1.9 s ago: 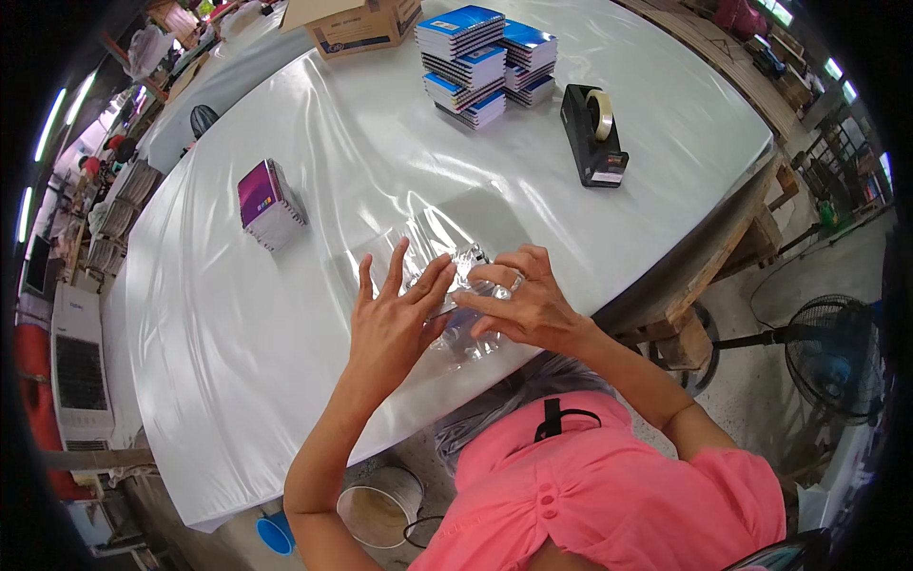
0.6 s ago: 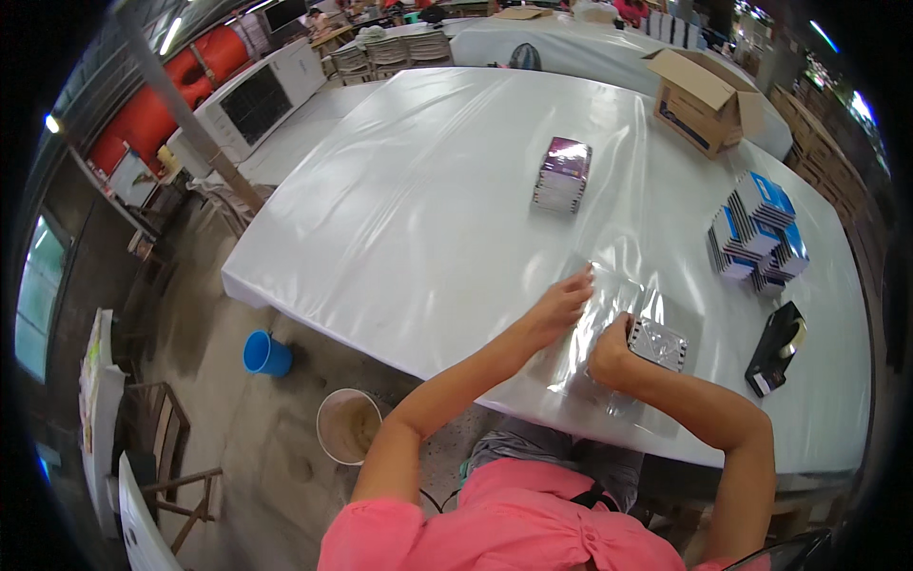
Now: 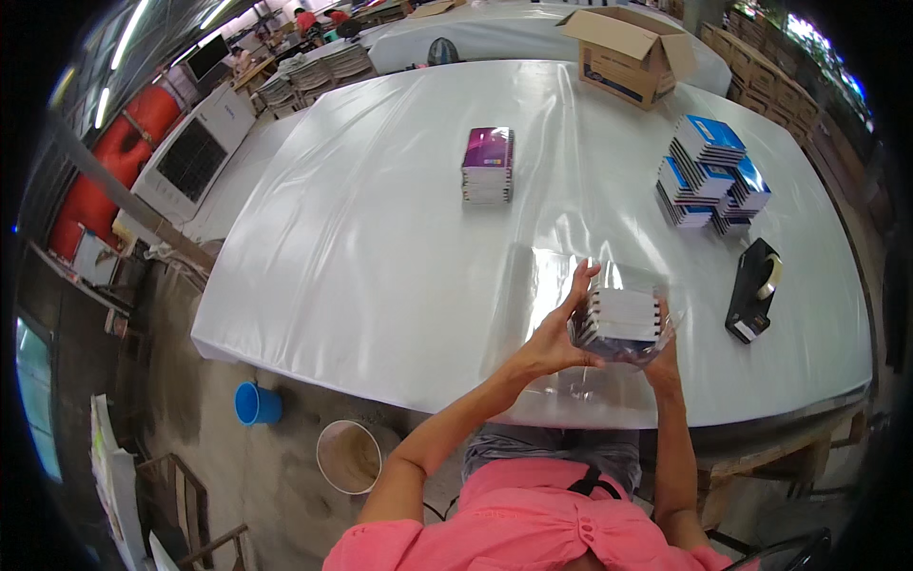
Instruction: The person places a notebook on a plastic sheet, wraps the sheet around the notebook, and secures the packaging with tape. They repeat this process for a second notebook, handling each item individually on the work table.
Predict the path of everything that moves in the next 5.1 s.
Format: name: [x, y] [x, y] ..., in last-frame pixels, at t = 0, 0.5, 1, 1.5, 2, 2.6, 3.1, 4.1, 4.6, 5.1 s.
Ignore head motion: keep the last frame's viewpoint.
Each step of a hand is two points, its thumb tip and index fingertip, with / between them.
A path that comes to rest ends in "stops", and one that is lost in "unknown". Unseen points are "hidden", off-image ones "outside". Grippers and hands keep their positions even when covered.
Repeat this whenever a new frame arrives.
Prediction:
plastic-wrapped purple notebook bundle: [622, 321] [596, 336] [604, 333] [613, 334] [593, 330] [589, 342] [587, 333] [592, 340] [587, 339] [593, 344]
left hand: [601, 380]/[578, 259] [588, 370]/[579, 275] [599, 330]/[574, 243] [569, 280]/[591, 232] [529, 296]/[531, 260] [557, 358]/[584, 333] [555, 352]/[573, 330] [580, 327]/[596, 295] [583, 319]/[584, 313] [564, 350]/[600, 316]
right hand: [607, 356]/[637, 295] [595, 368]/[620, 312] [647, 360]/[639, 340] [653, 334]/[666, 336] [591, 361]/[603, 354] [608, 363]/[615, 352] [599, 368]/[604, 332] [601, 334]/[606, 326] [601, 329]/[599, 308] [601, 339]/[601, 325]

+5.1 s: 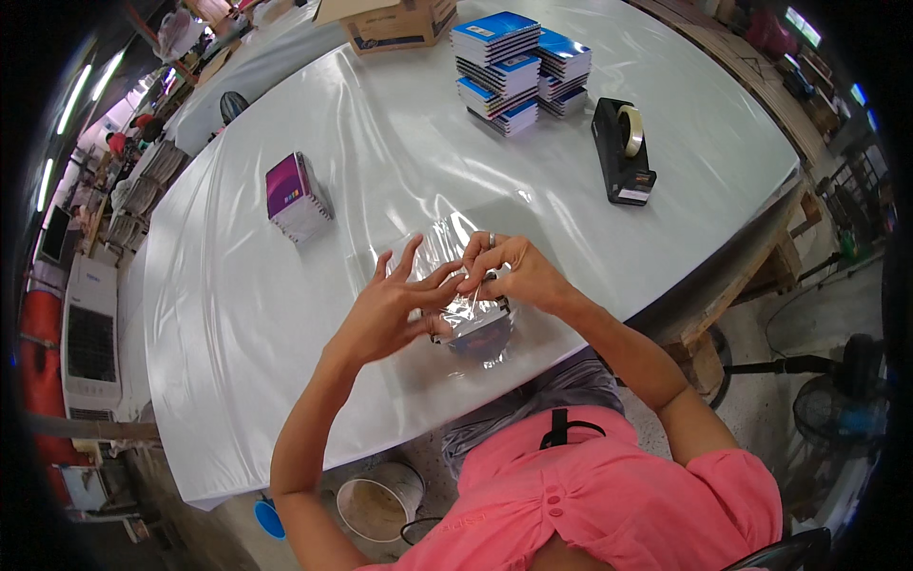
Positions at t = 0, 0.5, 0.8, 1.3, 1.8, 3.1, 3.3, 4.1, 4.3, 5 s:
plastic-wrapped purple notebook bundle: [469, 313] [469, 325] [474, 316] [482, 315] [476, 314] [479, 304] [476, 312] [278, 162] [278, 171] [278, 171]
strip of clear tape: hidden hidden hidden [651, 178] [572, 241] hidden hidden hidden hidden hidden
left hand: [447, 334]/[462, 281] [447, 342]/[460, 291] [444, 341]/[460, 292] [443, 341]/[462, 292] [444, 342]/[464, 294] [486, 337]/[480, 251] [465, 341]/[461, 245] [325, 211]/[296, 163] [424, 298]/[410, 245] [490, 362]/[498, 325]
right hand: [474, 303]/[464, 292] [493, 328]/[469, 313] [614, 162]/[619, 151] [649, 174]/[643, 173] [578, 243]/[575, 249] [486, 331]/[497, 334] [509, 328]/[518, 334] [551, 310]/[551, 309] [555, 281]/[551, 270] [548, 278]/[547, 255]

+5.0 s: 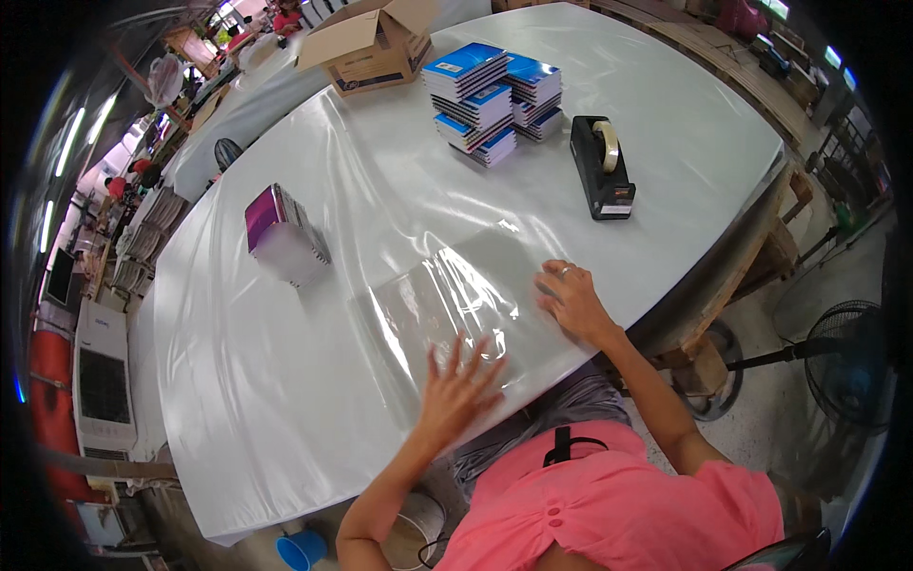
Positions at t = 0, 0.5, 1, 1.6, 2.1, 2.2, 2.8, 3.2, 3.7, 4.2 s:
bundle of blue spiral notebooks: [465, 69] [465, 69] [465, 69] [466, 70] [464, 74] [464, 74] [465, 65] [425, 159] [470, 347] [474, 346]
left hand: [492, 388]/[496, 352] [507, 366]/[512, 341] [514, 372]/[510, 336] [506, 371]/[508, 340] [497, 375]/[509, 341] [497, 374]/[510, 340] [492, 372]/[514, 337] [473, 360]/[423, 328] [494, 380]/[409, 310] [480, 384]/[433, 330]
right hand: [543, 302]/[539, 280] [545, 272]/[542, 251] [467, 75]/[453, 106] [484, 50]/[516, 65] [480, 52]/[505, 66] [480, 50]/[500, 63] [484, 38]/[485, 46] [446, 137]/[447, 122] [496, 368]/[472, 313] [494, 384]/[474, 318]

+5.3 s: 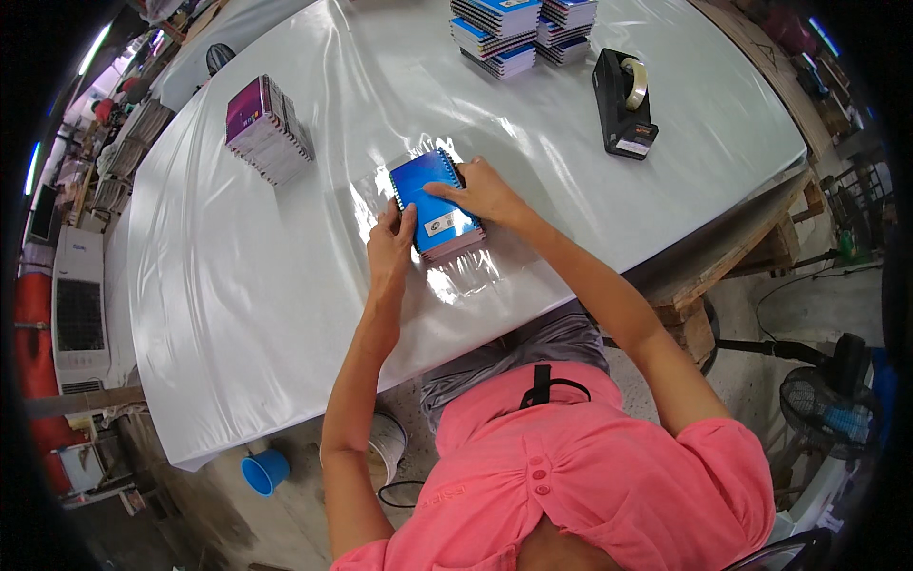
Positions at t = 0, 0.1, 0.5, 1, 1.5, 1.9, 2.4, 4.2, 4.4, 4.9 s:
clear plastic sheet: [456, 271] [456, 271] [456, 271] [456, 271] [456, 271] [456, 271] [509, 209] [477, 183] [457, 186] [447, 199]
left hand: [413, 203]/[399, 199] [422, 206]/[401, 198] [422, 220]/[407, 203] [424, 228]/[407, 205] [429, 233]/[407, 209] [418, 239]/[400, 217] [408, 246]/[395, 228] [445, 227]/[400, 186] [442, 228]/[398, 189] [440, 226]/[389, 189]
right hand: [429, 195]/[452, 182] [445, 184]/[468, 173] [481, 176]/[472, 184] [485, 182]/[472, 186] [491, 181]/[477, 184] [523, 199]/[542, 179] [533, 208]/[559, 191] [470, 165]/[445, 140] [407, 156]/[412, 151] [390, 147]/[419, 178]

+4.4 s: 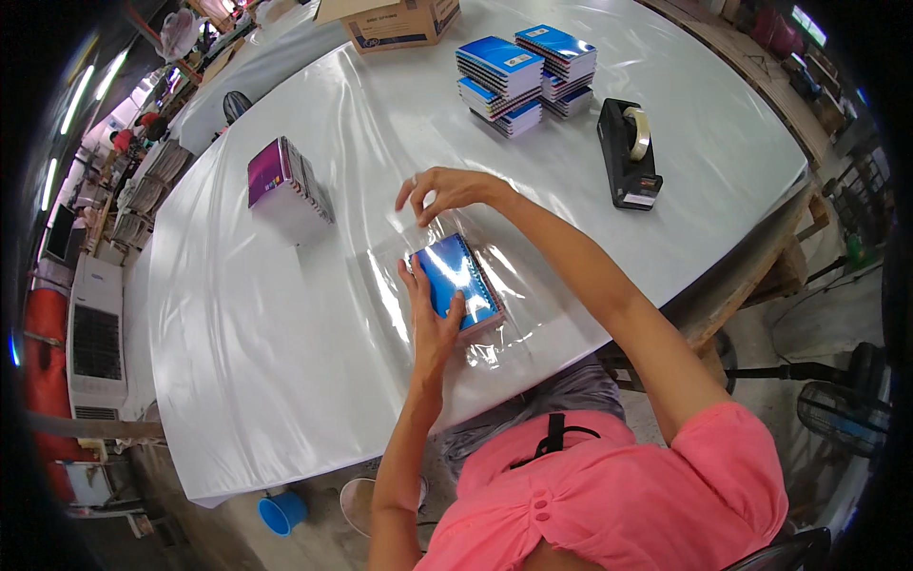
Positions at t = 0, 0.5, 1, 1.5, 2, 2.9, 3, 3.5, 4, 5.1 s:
clear plastic sheet: [469, 264] [464, 274] [469, 283] [456, 290] [448, 288] [445, 282] [447, 283] [435, 299] [428, 307] [445, 306]
left hand: [457, 294]/[413, 256] [455, 292]/[404, 258] [459, 300]/[407, 264] [458, 302]/[409, 270] [453, 306]/[407, 270] [456, 297]/[421, 266] [456, 294]/[418, 264] [433, 370]/[414, 339] [437, 377]/[380, 356] [431, 266]/[465, 249]
right hand: [420, 224]/[424, 218] [404, 216]/[432, 243] [415, 214]/[428, 235] [486, 304]/[470, 296] [496, 320]/[474, 303] [494, 330]/[479, 314] [492, 328]/[479, 313] [469, 328]/[477, 318] [464, 323]/[465, 313] [463, 304]/[470, 298]

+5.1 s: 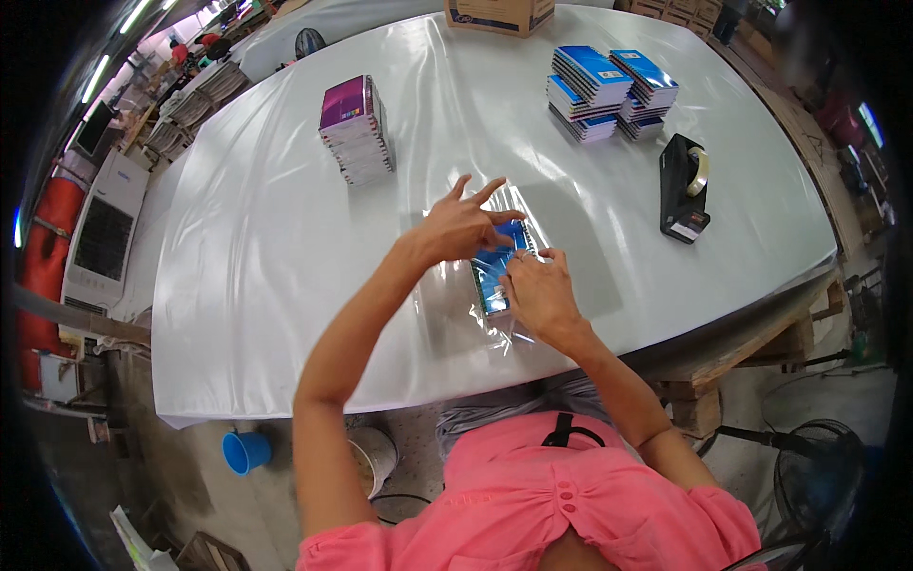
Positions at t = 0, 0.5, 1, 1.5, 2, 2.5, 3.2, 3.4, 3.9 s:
strip of clear tape: hidden hidden hidden hidden hidden hidden hidden [698, 193] [690, 214]
left hand: [481, 237]/[518, 230] [463, 274]/[527, 249] [484, 269]/[543, 241] [492, 256]/[529, 246] [496, 255]/[523, 242] [501, 260]/[528, 241] [499, 250]/[543, 178] [496, 249]/[543, 175] unknown
right hand: [505, 280]/[512, 276] [505, 278]/[511, 278] [505, 281]/[511, 283] [528, 288]/[521, 283] [541, 280]/[522, 277] [538, 289]/[512, 282] [670, 206]/[671, 205] [703, 193]/[704, 199] [693, 215]/[689, 221]

